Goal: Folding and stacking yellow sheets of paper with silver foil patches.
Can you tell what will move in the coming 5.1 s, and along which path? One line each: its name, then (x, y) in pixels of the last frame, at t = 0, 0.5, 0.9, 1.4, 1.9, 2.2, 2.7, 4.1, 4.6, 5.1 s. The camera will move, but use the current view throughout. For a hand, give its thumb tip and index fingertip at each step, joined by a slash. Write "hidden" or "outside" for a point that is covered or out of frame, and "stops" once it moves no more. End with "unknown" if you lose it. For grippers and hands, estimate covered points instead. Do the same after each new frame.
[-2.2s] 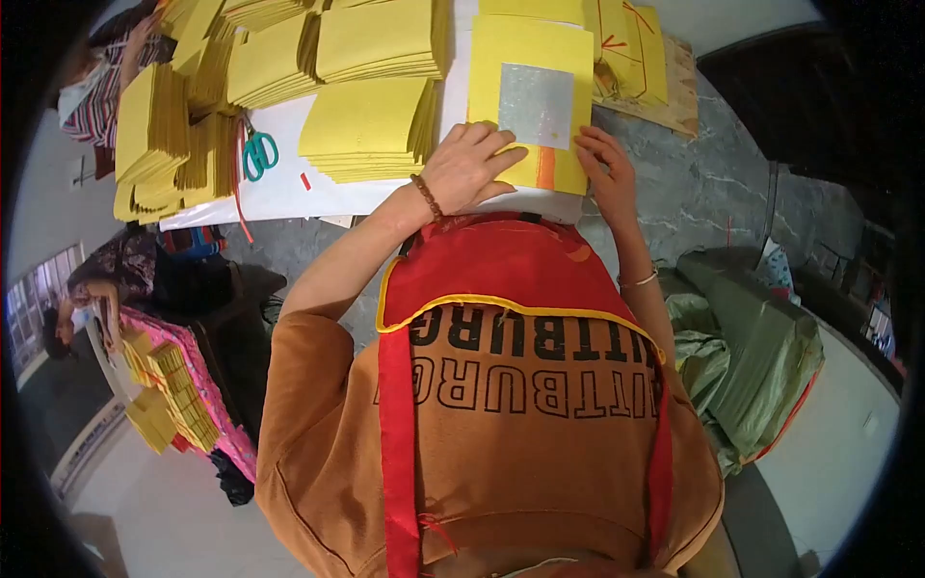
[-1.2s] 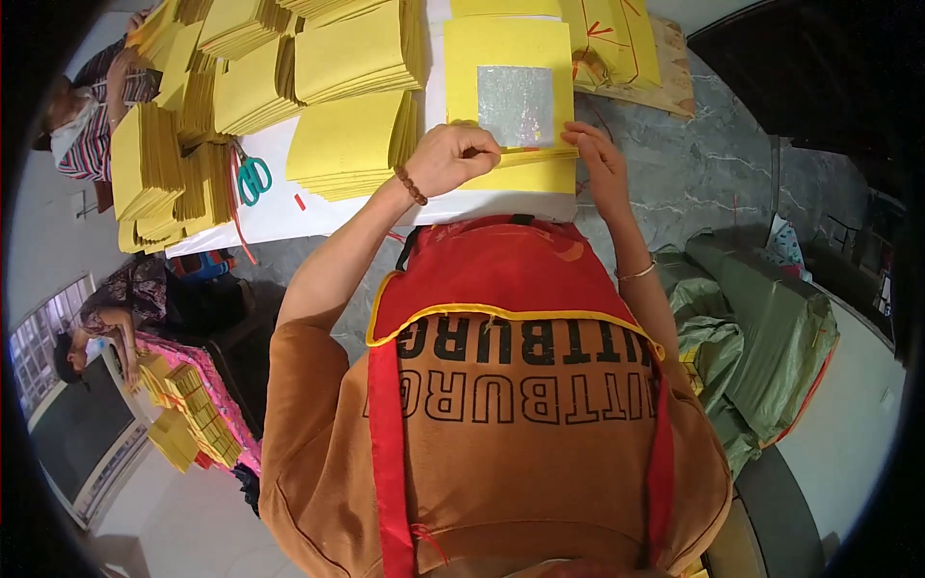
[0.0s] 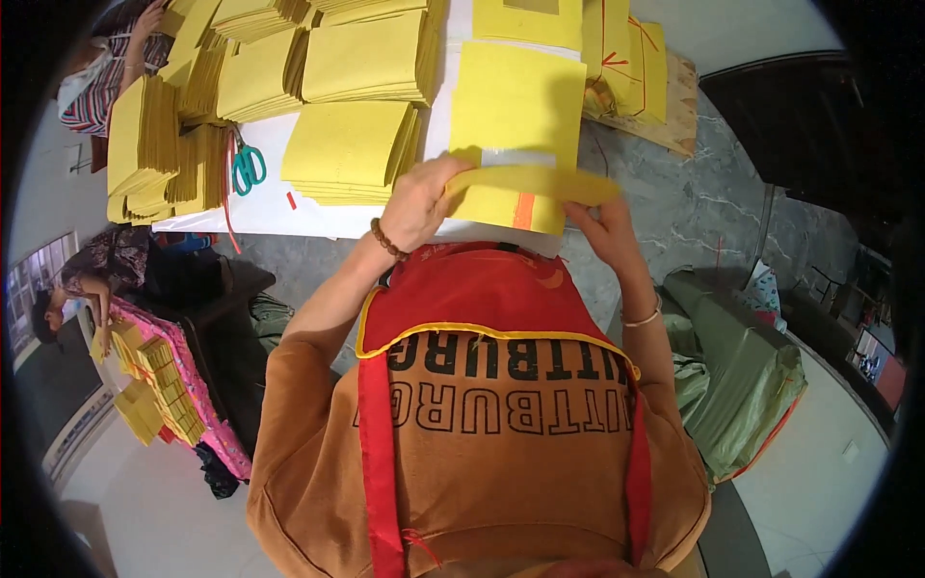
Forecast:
yellow paper sheet with silver foil patch: (520, 152) (516, 150) (514, 151) (513, 150) (516, 146) (517, 153) (358, 141) hidden hidden hidden
stack of folded yellow paper: (350, 152) (350, 152) (350, 152) (350, 152) (350, 152) (350, 152) (362, 158) (369, 159) (381, 137) (338, 142)
left hand: (464, 181)/(468, 169) (469, 152)/(461, 143) (467, 152)/(440, 115) (524, 183)/(527, 135) (518, 190)/(531, 151) (510, 178)/(529, 147) (354, 176)/(363, 142) (348, 189)/(337, 122) (245, 175)/(262, 118) (291, 154)/(278, 124)
right hand: (563, 211)/(564, 193) (559, 183)/(569, 153) (559, 180)/(570, 153) (554, 187)/(566, 159) (532, 207)/(544, 166) (613, 167)/(601, 137) (399, 135)/(441, 116) (384, 189)/(408, 124) (407, 160)/(380, 155) (395, 154)/(361, 158)

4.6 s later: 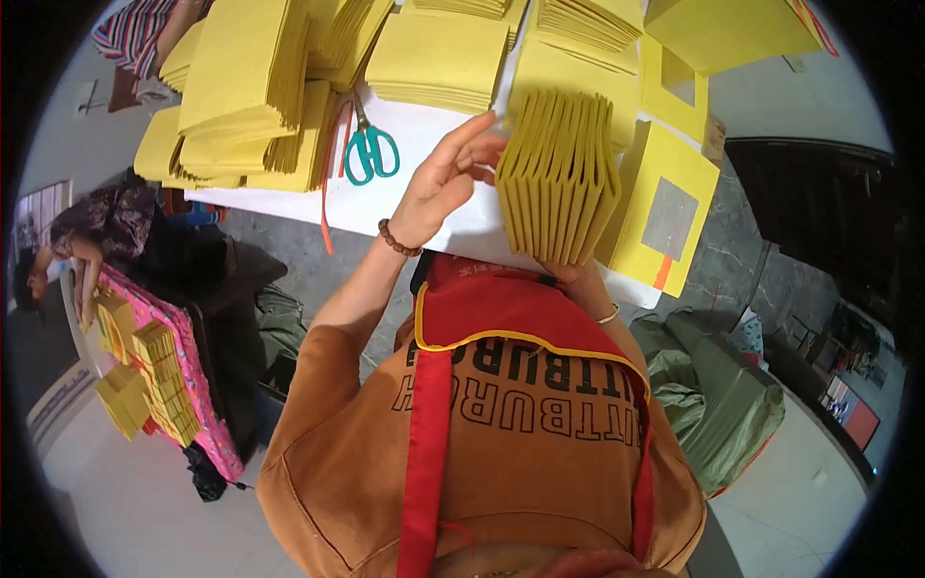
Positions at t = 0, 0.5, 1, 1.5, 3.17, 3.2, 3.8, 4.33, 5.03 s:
stack of folded yellow paper: (558, 176) (551, 176) (537, 183) (522, 190) outside stops
left hand: (472, 181)/(487, 117) (517, 174)/(504, 133) (524, 177)/(488, 153) (505, 180)/(493, 140) unknown
right hand: (573, 204)/(543, 190) (566, 197)/(534, 190) (548, 198)/(518, 197) (538, 197)/(504, 196) unknown

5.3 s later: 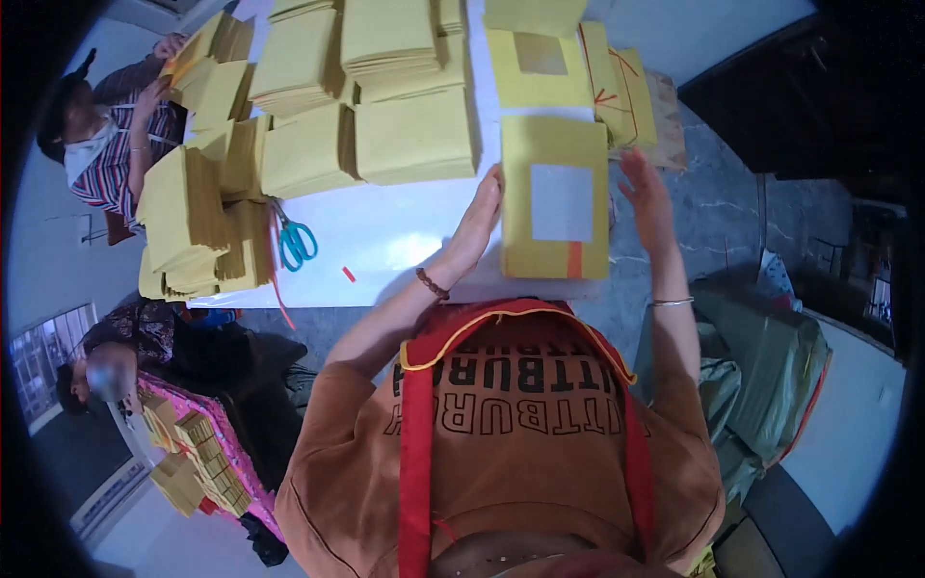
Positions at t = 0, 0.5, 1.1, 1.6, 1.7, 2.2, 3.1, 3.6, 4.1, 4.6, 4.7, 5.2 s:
yellow paper sheet with silver foil patch: (556, 198) (560, 203) (562, 204) (563, 198) (562, 197) (565, 191) (561, 208) (556, 206) (556, 206) (558, 206) (556, 205) (457, 235)
left hand: (496, 181)/(505, 170) (513, 199)/(497, 176) (545, 276)/(555, 259) (549, 255)/(547, 250) (547, 253)/(546, 248) (541, 257)/(544, 239) (517, 213)/(505, 223) (514, 204)/(504, 209) (565, 240)/(572, 200) (560, 245)/(571, 206) (558, 245)/(574, 208) (444, 252)/(461, 220)
right hand: (643, 164)/(630, 150) (604, 196)/(602, 175) (594, 239)/(586, 236) (606, 229)/(587, 234) (608, 228)/(587, 234) (586, 245)/(584, 228) (592, 232)/(600, 197) (587, 224)/(594, 199) (586, 226)/(594, 202) (570, 272)/(576, 236) (594, 258)/(587, 227) (619, 236)/(614, 207)

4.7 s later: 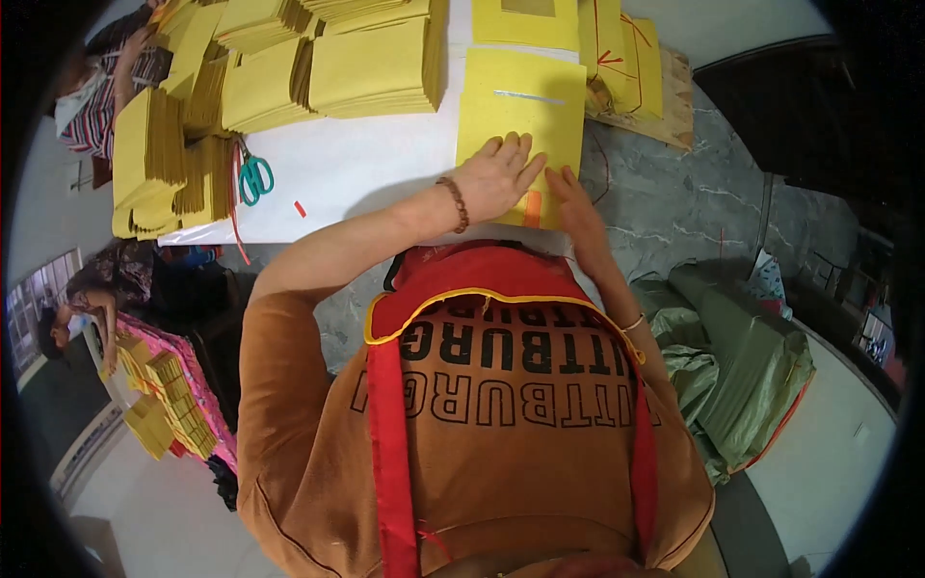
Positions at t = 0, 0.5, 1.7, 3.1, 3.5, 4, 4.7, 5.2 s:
yellow paper sheet with silver foil patch: (519, 143) (398, 164) (369, 164) stops
yellow paper sheet with silver foil patch: hidden (525, 135) (523, 122) (524, 120) (518, 172) (519, 148) stops
left hand: (521, 188)/(542, 149) (387, 185)/(404, 149) (498, 194)/(493, 190) (466, 180)/(489, 156) (461, 206)/(475, 195) (469, 147)/(451, 165) (526, 188)/(535, 145) (519, 191)/(534, 150)
right hand: (558, 206)/(556, 172) (589, 184)/(588, 152) (576, 171)/(558, 176) (557, 192)/(559, 165) (554, 220)/(551, 203) (555, 172)/(566, 142) (554, 170)/(566, 144) (541, 208)/(551, 173)

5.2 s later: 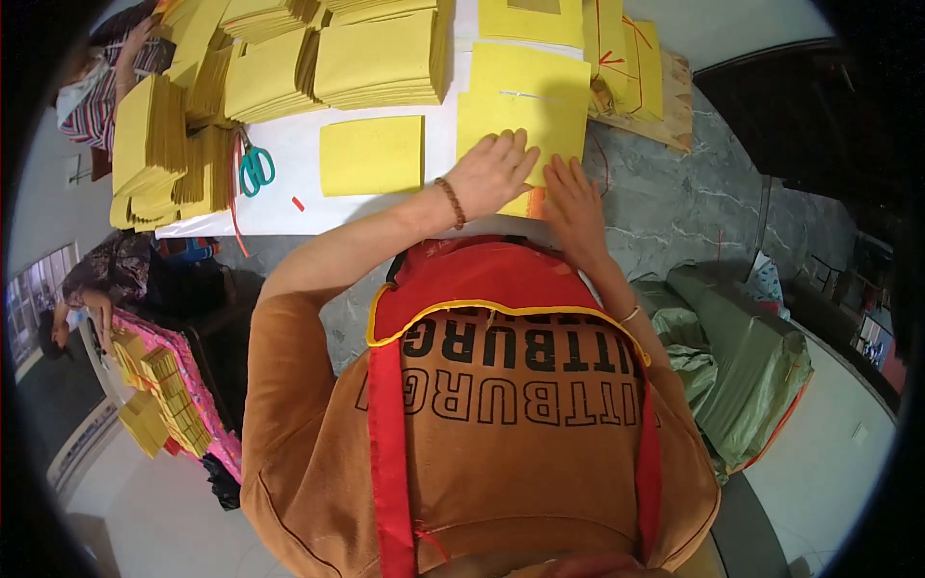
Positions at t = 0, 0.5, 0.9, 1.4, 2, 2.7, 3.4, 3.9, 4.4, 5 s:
yellow paper sheet with silver foil patch: (520, 140) (391, 150) (378, 154) (370, 152) stops
yellow paper sheet with silver foil patch: hidden (528, 133) (528, 133) (528, 133) (528, 123) (527, 121) (527, 155) (528, 137) (528, 132) (528, 130)
left hand: (523, 184)/(539, 143) (380, 175)/(393, 140) (381, 190)/(389, 153) (436, 193)/(449, 154) (512, 189)/(512, 184) (509, 183)/(508, 181) (465, 185)/(484, 175) (482, 131)/(460, 146) (482, 122)/(462, 133) (518, 151)/(517, 116)
right hand: (546, 201)/(555, 166) (607, 174)/(608, 152) (588, 175)/(590, 154) (561, 184)/(561, 174) (582, 169)/(561, 171) (575, 183)/(566, 175) (566, 206)/(563, 191) (563, 163)/(579, 130) (564, 154)/(571, 136) (563, 150)/(571, 137)

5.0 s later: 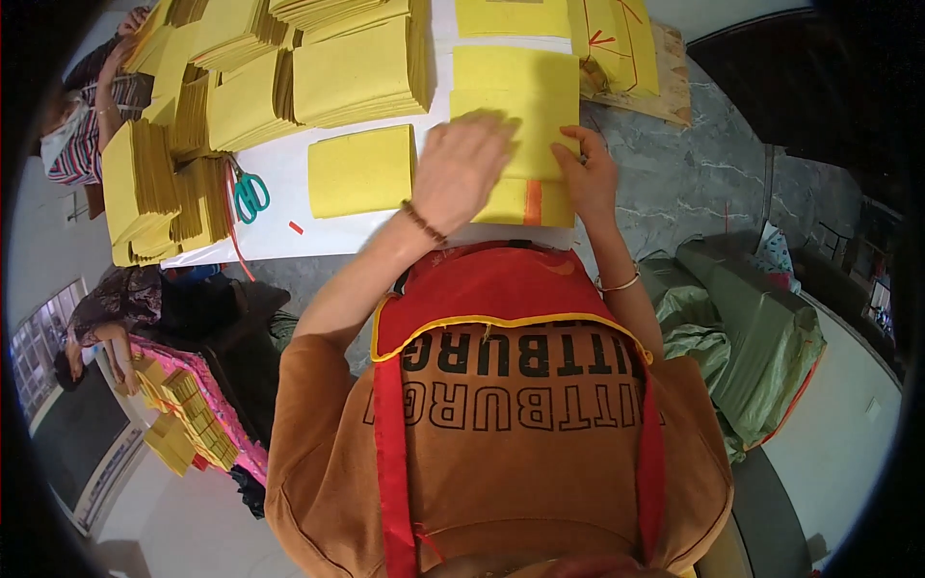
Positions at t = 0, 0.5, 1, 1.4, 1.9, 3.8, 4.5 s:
yellow paper sheet with silver foil patch: (516, 134) (516, 137) (514, 135) (387, 161) (367, 166) (357, 169) (357, 169)
left hand: (508, 157)/(503, 121) (531, 171)/(538, 130) (523, 170)/(540, 131) (389, 194)/(391, 150) (373, 198)/(385, 157) (507, 220)/(525, 204) (502, 194)/(508, 178)
right hand: (556, 147)/(563, 133) (542, 193)/(553, 163) (603, 169)/(588, 145) (609, 166)/(602, 151) (589, 169)/(583, 155) (565, 189)/(559, 177) (560, 194)/(559, 169)

